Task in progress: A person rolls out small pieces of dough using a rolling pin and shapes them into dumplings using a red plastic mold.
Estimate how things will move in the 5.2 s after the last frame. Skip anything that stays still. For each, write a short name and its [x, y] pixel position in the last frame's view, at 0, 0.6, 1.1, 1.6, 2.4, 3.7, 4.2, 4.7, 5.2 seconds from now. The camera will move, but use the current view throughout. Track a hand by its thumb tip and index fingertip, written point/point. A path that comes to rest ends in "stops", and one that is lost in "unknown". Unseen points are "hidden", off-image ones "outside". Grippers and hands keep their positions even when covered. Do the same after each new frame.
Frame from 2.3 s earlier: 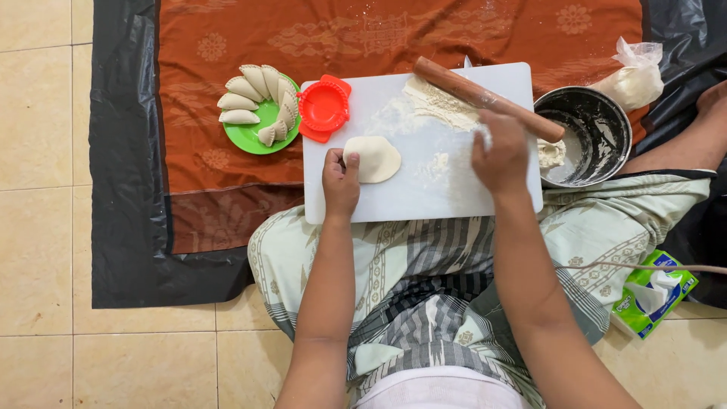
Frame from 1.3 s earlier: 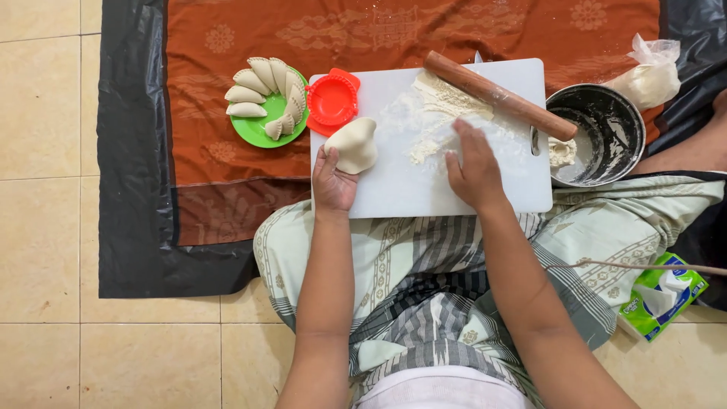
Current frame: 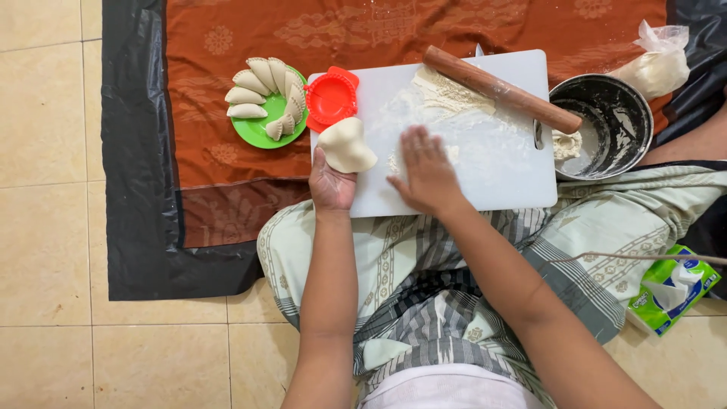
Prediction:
flattened dough disc: [346, 145] [342, 147] [343, 144] [341, 144] [336, 143] [389, 157] [417, 167] [408, 165] [420, 151]
left hand: [316, 151]/[323, 137] [314, 153]/[319, 135] [315, 152]/[320, 133] [315, 154]/[320, 134] [310, 154]/[313, 132] [369, 157]/[365, 137] [395, 160]/[383, 136] [360, 164]/[360, 149] [412, 189]/[407, 168]
right hand: [386, 173]/[403, 134] [371, 189]/[380, 147] [382, 175]/[407, 138] [406, 167]/[435, 132] [363, 224]/[369, 175] [446, 172]/[455, 140] [431, 160]/[450, 131] [385, 190]/[404, 150] [480, 126]/[503, 91]

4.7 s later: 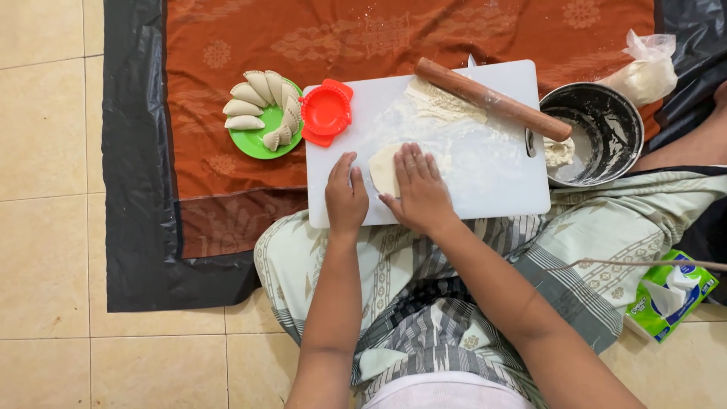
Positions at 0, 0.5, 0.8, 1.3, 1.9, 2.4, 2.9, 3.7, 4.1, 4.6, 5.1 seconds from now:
flattened dough disc: [398, 169] [408, 155] [408, 155] [408, 155] [408, 155] [408, 155] [408, 155] [408, 155] [408, 155] [404, 148] [421, 135]
wooden rolling pin: [493, 100] [493, 100] [489, 97] [407, 162] [401, 168] [406, 137] [406, 177] [413, 164] [426, 152] [452, 111] [461, 107]
left hand: [354, 170]/[354, 155] [407, 193]/[401, 173] [424, 195]/[405, 166] [399, 153]/[372, 123] [387, 164]/[356, 139] [385, 106]/[355, 79] [397, 193]/[364, 160] [396, 176]/[370, 148] [404, 188]/[400, 176] [406, 172]/[412, 159] [403, 125]/[404, 122]
right hand: [380, 195]/[398, 155] [472, 131]/[493, 97] [504, 122]/[514, 89] [432, 165]/[430, 159] [425, 177]/[431, 142] [422, 100]/[436, 73] [429, 200]/[440, 165] [436, 166]/[444, 137] [457, 164]/[462, 143] [478, 149]/[491, 132] [482, 150]/[502, 132]

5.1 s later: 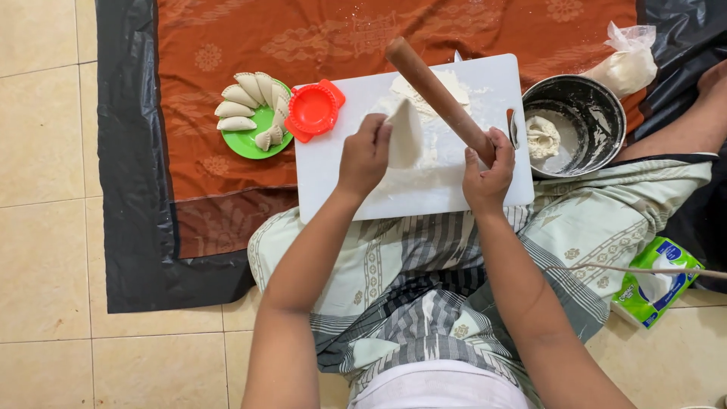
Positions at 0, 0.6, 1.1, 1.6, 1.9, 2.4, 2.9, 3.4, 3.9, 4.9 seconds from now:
flattened dough disc: [403, 134] [386, 159] stops
wooden rolling pin: [446, 106] [421, 142] [403, 159] [404, 164] [404, 165] [402, 154] [401, 146] [400, 165] [396, 134] [394, 115]
left hand: [389, 125]/[390, 122] [347, 172]/[342, 160] [390, 134]/[365, 107] [388, 145]/[363, 123] [392, 148]/[367, 125] [384, 133]/[353, 112] [383, 123]/[350, 90] [376, 158]/[345, 140] [372, 107]/[345, 79] [353, 69]/[328, 53]
right hand: [471, 148]/[489, 130] [456, 167]/[468, 146] [426, 144]/[432, 109] [423, 157]/[432, 121] [426, 155]/[437, 119] [416, 138]/[435, 108] [415, 117]/[437, 89] [423, 158]/[435, 131] [408, 90]/[420, 60] [395, 62]/[412, 35]

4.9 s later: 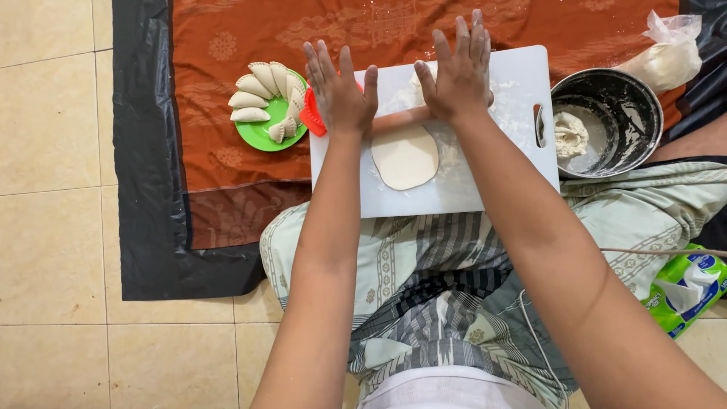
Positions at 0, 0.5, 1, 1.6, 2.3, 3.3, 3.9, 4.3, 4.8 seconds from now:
flattened dough disc: [404, 155] [404, 155] [404, 155] [404, 155] [404, 155] [404, 155] [404, 155] [404, 155] [405, 172]
wooden rolling pin: [413, 116] [412, 144] [428, 192] [430, 205] [419, 142] [455, 137] [460, 107] stops
left hand: [373, 66]/[346, 48] [381, 111]/[346, 91] [409, 211]/[368, 179] [409, 234]/[369, 199] [391, 122]/[360, 96] [371, 187]/[359, 166] [376, 181]/[371, 169] [381, 181]/[377, 170] [386, 181]/[379, 171]
right hand: [418, 60]/[437, 30] [428, 110]/[448, 73] [443, 223]/[465, 175] [448, 245]/[470, 201] [435, 114]/[449, 80] [483, 151]/[488, 136] [482, 128]/[491, 109] [413, 165]/[420, 133] [422, 155]/[432, 134]

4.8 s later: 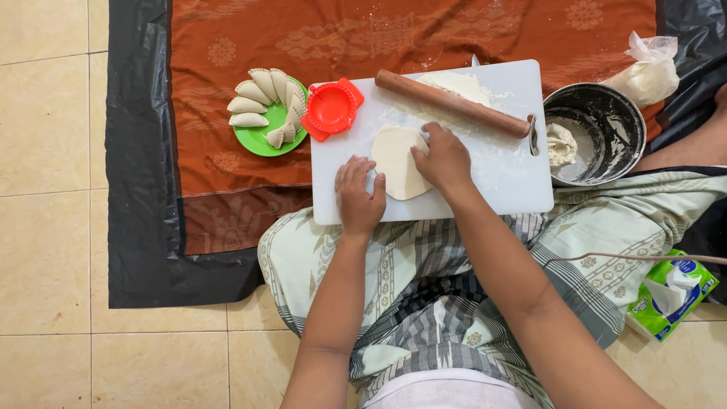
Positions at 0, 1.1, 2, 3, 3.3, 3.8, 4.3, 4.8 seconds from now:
flattened dough disc: [401, 162] [429, 169] [486, 156] [452, 177] [444, 179] [430, 171] [420, 164] [418, 164]
red plastic dumpling mold: [331, 109] [331, 109] [363, 150] [410, 161] [410, 161] [410, 161] hidden hidden
left hand: [383, 173]/[376, 164] [403, 153]/[419, 144] [386, 165]/[380, 166] [420, 188]/[418, 181] [410, 183]/[406, 178] [407, 168]/[396, 157] [392, 156]/[380, 140] [387, 154]/[376, 134]
right hand: [415, 151]/[425, 131] [477, 153]/[445, 151] [547, 164]/[491, 132] [476, 181]/[466, 154] [476, 168]/[474, 141] [456, 168]/[466, 153] [437, 177]/[445, 171] [429, 185]/[436, 176]

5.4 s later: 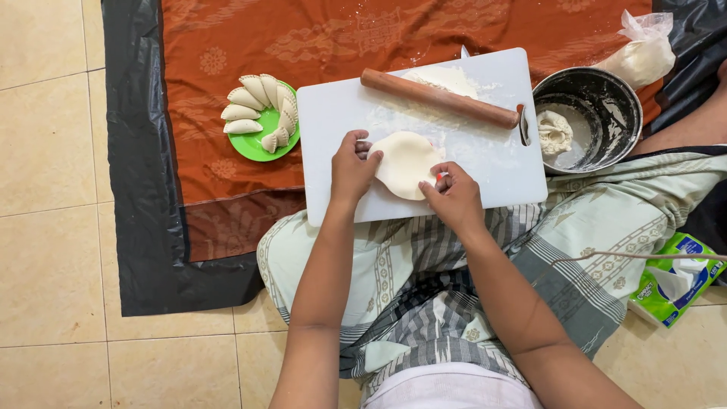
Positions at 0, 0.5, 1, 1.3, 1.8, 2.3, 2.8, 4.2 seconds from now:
flattened dough disc: [407, 165] [406, 164] [402, 164] [403, 166] [408, 179] [408, 180] [409, 182] [400, 165]
red plastic dumpling mold: hidden hidden hidden [406, 158] [410, 171] [410, 173] [411, 175] [401, 160]
left hand: [380, 154]/[367, 136] [371, 147]/[361, 132] [371, 151]/[357, 135] [390, 159]/[375, 142] [403, 167]/[395, 158] [399, 173]/[397, 159] [399, 173]/[399, 160] [399, 175]/[364, 132]
right hand: [428, 186]/[433, 176] [437, 174]/[457, 156] [415, 154]/[429, 124] [416, 161]/[429, 126] [411, 166]/[418, 141] [409, 167]/[414, 144] [410, 168]/[414, 145] [412, 173]/[421, 128]

